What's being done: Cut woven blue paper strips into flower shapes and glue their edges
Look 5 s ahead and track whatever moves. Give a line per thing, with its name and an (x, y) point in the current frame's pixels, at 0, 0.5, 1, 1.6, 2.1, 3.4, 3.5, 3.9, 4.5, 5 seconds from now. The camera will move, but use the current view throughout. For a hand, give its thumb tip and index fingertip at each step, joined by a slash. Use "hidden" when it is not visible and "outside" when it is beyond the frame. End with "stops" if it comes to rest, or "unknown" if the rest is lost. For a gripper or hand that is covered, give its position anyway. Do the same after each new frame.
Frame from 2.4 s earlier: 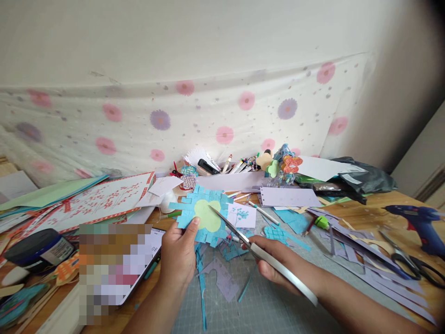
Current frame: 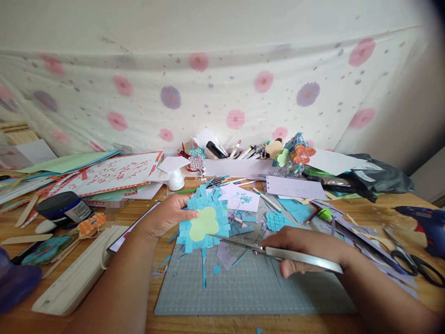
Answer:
woven blue paper with green flower template: (204, 222) (203, 218) (204, 218) (202, 188) (211, 193) (213, 194) (214, 194) (220, 198) (218, 199) (212, 200)
large silver scissors: (270, 251) (267, 248) (268, 248) (268, 216) (256, 225) (257, 223) (257, 223) (260, 221) (264, 221) (263, 224)
left hand: (202, 215)/(207, 206) (200, 213)/(206, 203) (202, 212)/(206, 208) (201, 189)/(196, 185) (210, 193)/(201, 186) (211, 194)/(205, 188) (212, 195)/(206, 188) (217, 199)/(211, 190) (215, 199)/(212, 193) (211, 198)/(207, 194)
right hand: (285, 276)/(273, 270) (283, 274)/(259, 258) (284, 277)/(268, 265) (284, 236)/(261, 228) (256, 235)/(248, 238) (258, 232)/(242, 224) (259, 231)/(243, 223) (260, 229)/(244, 228) (264, 232)/(252, 233) (267, 236)/(251, 235)

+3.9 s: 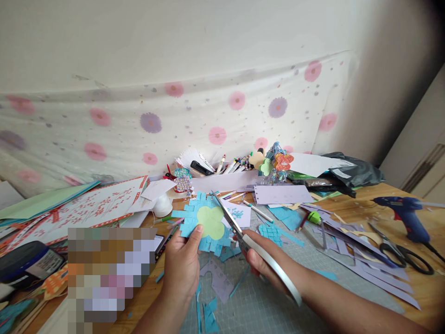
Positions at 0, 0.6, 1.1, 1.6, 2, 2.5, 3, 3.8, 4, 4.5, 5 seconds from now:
woven blue paper with green flower template: (207, 222) (206, 224) (199, 226) (194, 234) (194, 235) (197, 234) (197, 235) (192, 248) (193, 245) (194, 242) (194, 239)
large silver scissors: (249, 242) (252, 242) (253, 245) (253, 250) (253, 251) (252, 251) (253, 251) (255, 260) (253, 257) (252, 255) (250, 253)
left hand: (203, 224)/(198, 214) (202, 224)/(199, 217) (196, 224)/(194, 220) (191, 230)/(192, 225) (190, 232)/(191, 227) (192, 229)/(193, 225) (193, 231)/(194, 228) (189, 240)/(195, 230) (189, 239)/(194, 229) stops
right hand: (248, 254)/(235, 252) (252, 256)/(244, 256) (255, 260)/(243, 259) (262, 274)/(248, 266) (264, 271)/(248, 262) (263, 269)/(247, 264) (265, 274)/(255, 269) (269, 287)/(247, 274) (264, 284)/(249, 273) (267, 276)/(253, 274) (263, 272)/(247, 271)

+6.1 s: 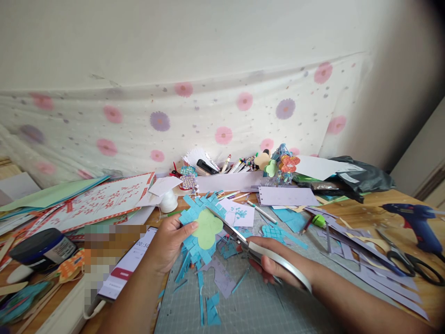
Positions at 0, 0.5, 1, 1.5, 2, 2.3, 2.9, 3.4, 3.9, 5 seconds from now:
woven blue paper with green flower template: (204, 227) (208, 223) (209, 223) (207, 226) (205, 232) (209, 237) (213, 240) (212, 241) (209, 248) (208, 248)
large silver scissors: (253, 247) (251, 245) (251, 245) (255, 243) (262, 243) (262, 244) (261, 245) (262, 247) stops
left hand: (200, 224)/(200, 222) (206, 221)/(205, 217) (206, 220)/(204, 216) (203, 222)/(202, 219) (202, 228)/(201, 225) (205, 231)/(205, 227) (210, 233)/(208, 233) (209, 235)/(209, 234) (208, 241)/(212, 235) (207, 241)/(210, 238)
right hand: (265, 260)/(248, 263) (259, 258)/(241, 256) (255, 260)/(244, 258) (260, 261)/(257, 261) (272, 264)/(256, 254) (274, 264)/(249, 249) (271, 261)/(254, 259) (273, 265)/(260, 262) (279, 274)/(259, 264) (279, 271)/(265, 266)

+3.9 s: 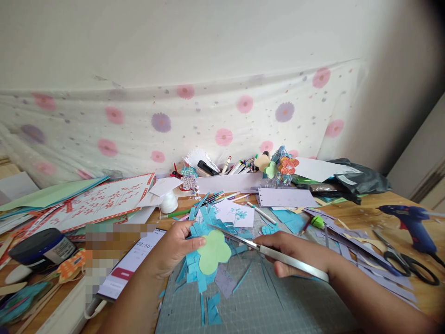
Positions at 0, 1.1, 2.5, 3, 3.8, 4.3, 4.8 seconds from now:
woven blue paper with green flower template: (210, 248) (210, 248) (209, 246) (242, 261) (250, 221) (235, 216) (199, 204)
large silver scissors: (264, 250) (264, 248) (280, 226) (261, 230) (286, 214) (282, 219) (262, 241)
left hand: (209, 240)/(213, 235) (208, 241)/(211, 238) (208, 240)/(210, 236) (242, 252)/(240, 253) (266, 222)/(259, 219) (249, 218)/(244, 230) (214, 202)/(209, 213)
right hand: (279, 272)/(259, 264) (280, 269)/(265, 265) (290, 247)/(263, 231) (250, 249)/(249, 229) (269, 218)/(273, 207) (264, 225)/(265, 215) (261, 253)/(249, 248)

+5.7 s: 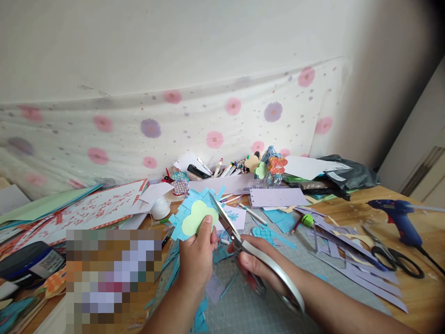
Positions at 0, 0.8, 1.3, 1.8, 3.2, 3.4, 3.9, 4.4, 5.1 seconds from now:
woven blue paper with green flower template: (196, 216) (197, 217) (196, 215) (196, 212) (201, 213) (201, 213) (202, 213) (202, 213) (207, 214)
left hand: (211, 216)/(209, 231) (210, 217)/(208, 235) (213, 215)/(206, 230) (213, 214)/(203, 221) (215, 219)/(202, 230) (215, 219)/(202, 230) (216, 219)/(202, 232) (215, 220)/(202, 232) (220, 217)/(214, 236)
right hand: (241, 256)/(231, 258) (238, 257)/(232, 260) (241, 256)/(236, 256) (245, 256)/(241, 253) (259, 251)/(236, 254) (261, 254)/(235, 253) (258, 256)/(236, 254) (258, 254)/(236, 253) (257, 256)/(234, 250)

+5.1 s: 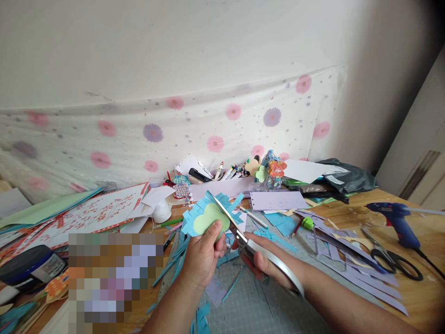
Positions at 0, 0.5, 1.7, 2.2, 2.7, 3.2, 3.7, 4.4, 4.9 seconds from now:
woven blue paper with green flower template: (209, 217) (209, 218) (206, 216) (212, 218) (212, 218) (212, 220) (212, 221) (215, 225) (216, 229)
large silver scissors: (250, 246) (250, 246) (253, 241) (255, 240) (255, 240) (260, 238) stops
left hand: (222, 220)/(216, 238) (222, 220)/(217, 243) (221, 219)/(212, 234) (227, 223)/(216, 241) (227, 224)/(218, 238) (226, 226)/(216, 239) (224, 229)/(214, 238) (226, 234)/(216, 245) (227, 239)/(217, 246)
right hand: (259, 257)/(236, 253) (255, 259)/(235, 257) (259, 255)/(239, 249) (259, 251)/(241, 250) (259, 252)/(240, 250) (263, 255)/(252, 249) (268, 258)/(252, 248) (273, 254)/(256, 249) (274, 257)/(257, 250)

